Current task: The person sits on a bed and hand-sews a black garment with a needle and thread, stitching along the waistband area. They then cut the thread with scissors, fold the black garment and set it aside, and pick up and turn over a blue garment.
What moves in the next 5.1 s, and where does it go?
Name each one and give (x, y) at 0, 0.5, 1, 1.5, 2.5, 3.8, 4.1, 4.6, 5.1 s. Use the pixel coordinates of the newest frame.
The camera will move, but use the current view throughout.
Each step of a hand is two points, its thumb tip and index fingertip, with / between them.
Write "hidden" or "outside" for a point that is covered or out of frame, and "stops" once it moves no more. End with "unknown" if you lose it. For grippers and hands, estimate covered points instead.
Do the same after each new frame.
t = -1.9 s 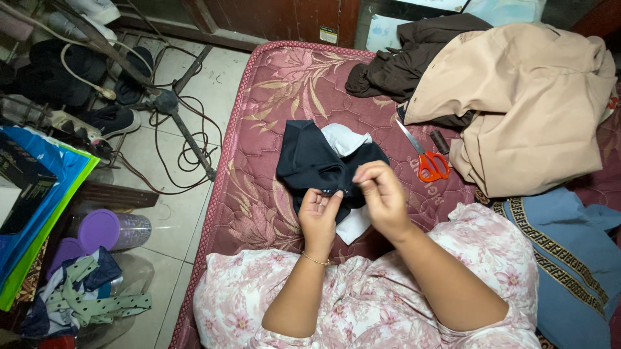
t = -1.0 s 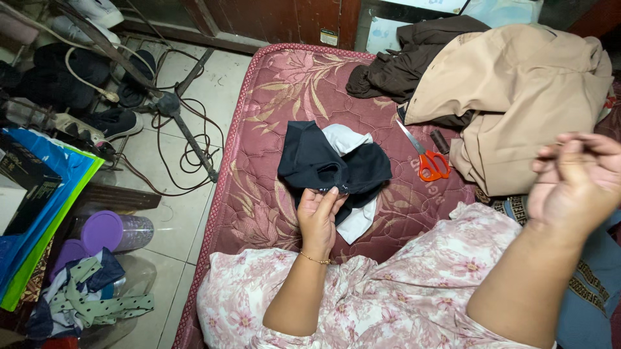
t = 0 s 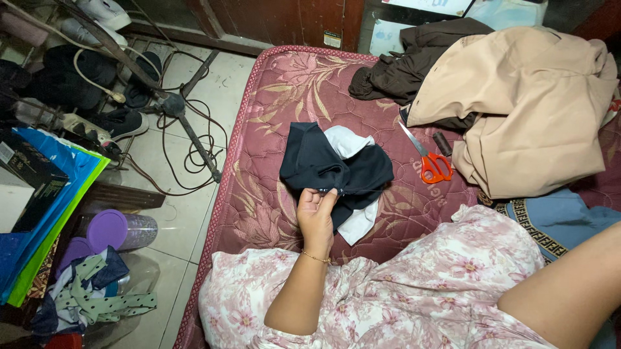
sewing needle with thread: (414, 174) (348, 186) (341, 189) (341, 190) (340, 190) (341, 190) (341, 190) (339, 192) (338, 186)
right hand: (610, 167)/(616, 172) (364, 190)/(361, 185) (351, 195)/(347, 188) (350, 195)/(347, 189) (348, 193)/(344, 187) (350, 190)/(347, 188) (349, 191)/(348, 189) (346, 192)/(347, 189) (344, 189)/(345, 184)

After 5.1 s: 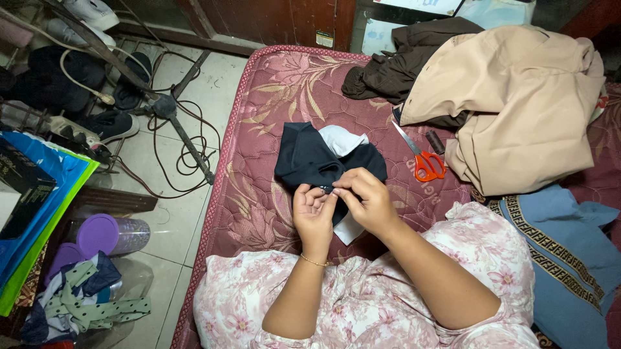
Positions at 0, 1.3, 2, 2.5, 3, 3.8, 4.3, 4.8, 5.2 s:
sewing needle with thread: (332, 187) (348, 177) (384, 194) (562, 147) (472, 166) (335, 194) stops
left hand: (334, 195)/(317, 180) (345, 201)/(327, 186) (340, 194)/(340, 194) (313, 193)/(316, 189) (310, 194)/(308, 194) (324, 196)/(319, 193) stops
right hand: (338, 190)/(338, 186) (352, 175)/(353, 173) (394, 196)/(391, 192) (578, 147)/(573, 150) outside (344, 197)/(341, 191) stops

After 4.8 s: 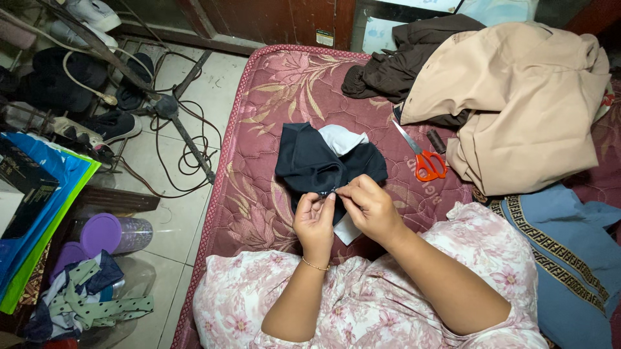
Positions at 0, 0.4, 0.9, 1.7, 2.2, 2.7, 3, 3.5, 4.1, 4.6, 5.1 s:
sewing needle with thread: (335, 192) (334, 192) (336, 191) (336, 192) (332, 189) (331, 192) (332, 194) (356, 182) (547, 131) (556, 140) (566, 149)
right hand: (343, 196)/(340, 190) (342, 196)/(339, 191) (344, 192)/(342, 189) (344, 194)/(345, 191) (339, 191)/(339, 186) (337, 200)/(337, 192) (337, 203)/(337, 194) (362, 181)/(364, 180) (556, 128)/(555, 131) outside/(617, 142) (563, 128)/(564, 130)

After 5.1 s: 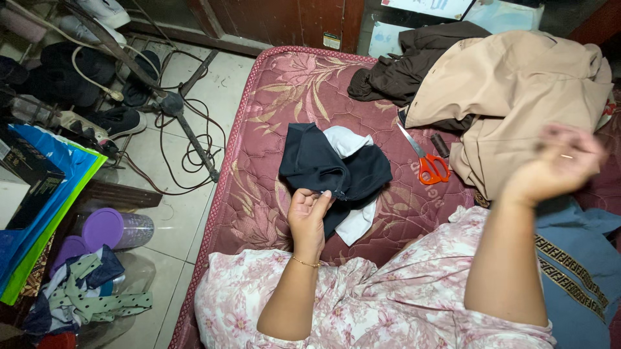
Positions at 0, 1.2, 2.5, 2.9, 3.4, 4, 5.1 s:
sewing needle with thread: (568, 155) (335, 191) (338, 193) (342, 186) (340, 194) (480, 138) (393, 169)
left hand: (326, 193)/(320, 191) (324, 192)/(319, 191) (330, 195)/(325, 189) (333, 195)/(325, 188) (342, 201)/(334, 191) (325, 191)/(325, 191) (316, 192)/(316, 192)
right hand: (565, 134)/(566, 136) (345, 196)/(341, 189) (344, 195)/(345, 192) (346, 190)/(348, 185) (346, 191)/(348, 190) (486, 134)/(491, 133) (601, 144)/(607, 145)

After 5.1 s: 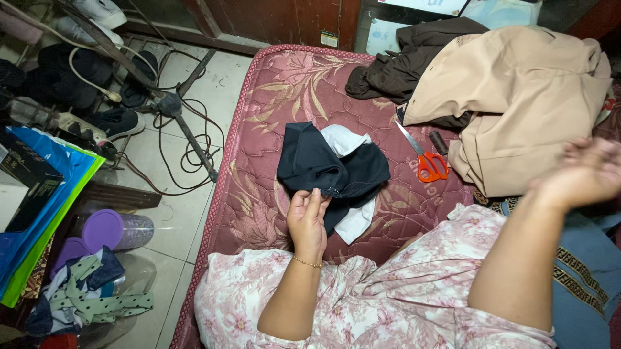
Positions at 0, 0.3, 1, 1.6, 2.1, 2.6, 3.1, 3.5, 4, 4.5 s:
sewing needle with thread: (391, 168) (367, 177) (335, 191) (335, 190) (337, 190) (338, 191) (335, 192) (334, 194) (336, 190) (331, 192)
left hand: (315, 191)/(314, 192) (319, 192)/(319, 191) (320, 192)/(320, 191) (325, 194)/(323, 193) (322, 192)/(322, 191) (322, 193)/(322, 194) (325, 193)/(326, 194) (329, 194)/(327, 193) (326, 193)/(319, 184) (334, 197)/(326, 187)
right hand: (601, 139)/(607, 140) (383, 177)/(382, 176) (343, 194)/(340, 188) (342, 193)/(338, 187) (344, 190)/(340, 190) (345, 190)/(341, 190) (342, 192)/(340, 191) (340, 193)/(341, 192) stops

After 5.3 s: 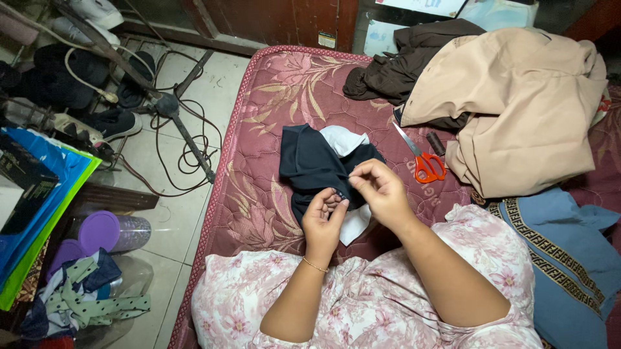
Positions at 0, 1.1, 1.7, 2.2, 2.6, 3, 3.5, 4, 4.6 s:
sewing needle with thread: (349, 178) (338, 190) (497, 123) (468, 137) (444, 148) (420, 160) (343, 192) (338, 192) (341, 196)
left hand: (346, 202)/(337, 188) (338, 198)/(331, 187) (337, 201)/(330, 189) (338, 203)/(332, 191) (338, 204)/(333, 193) (332, 195)/(328, 189) stops
right hand: (353, 182)/(354, 180) (344, 191)/(346, 189) (510, 122)/(504, 126) outside/(608, 136) outside/(620, 139) (439, 150)/(444, 150) (350, 196)/(350, 191) stops

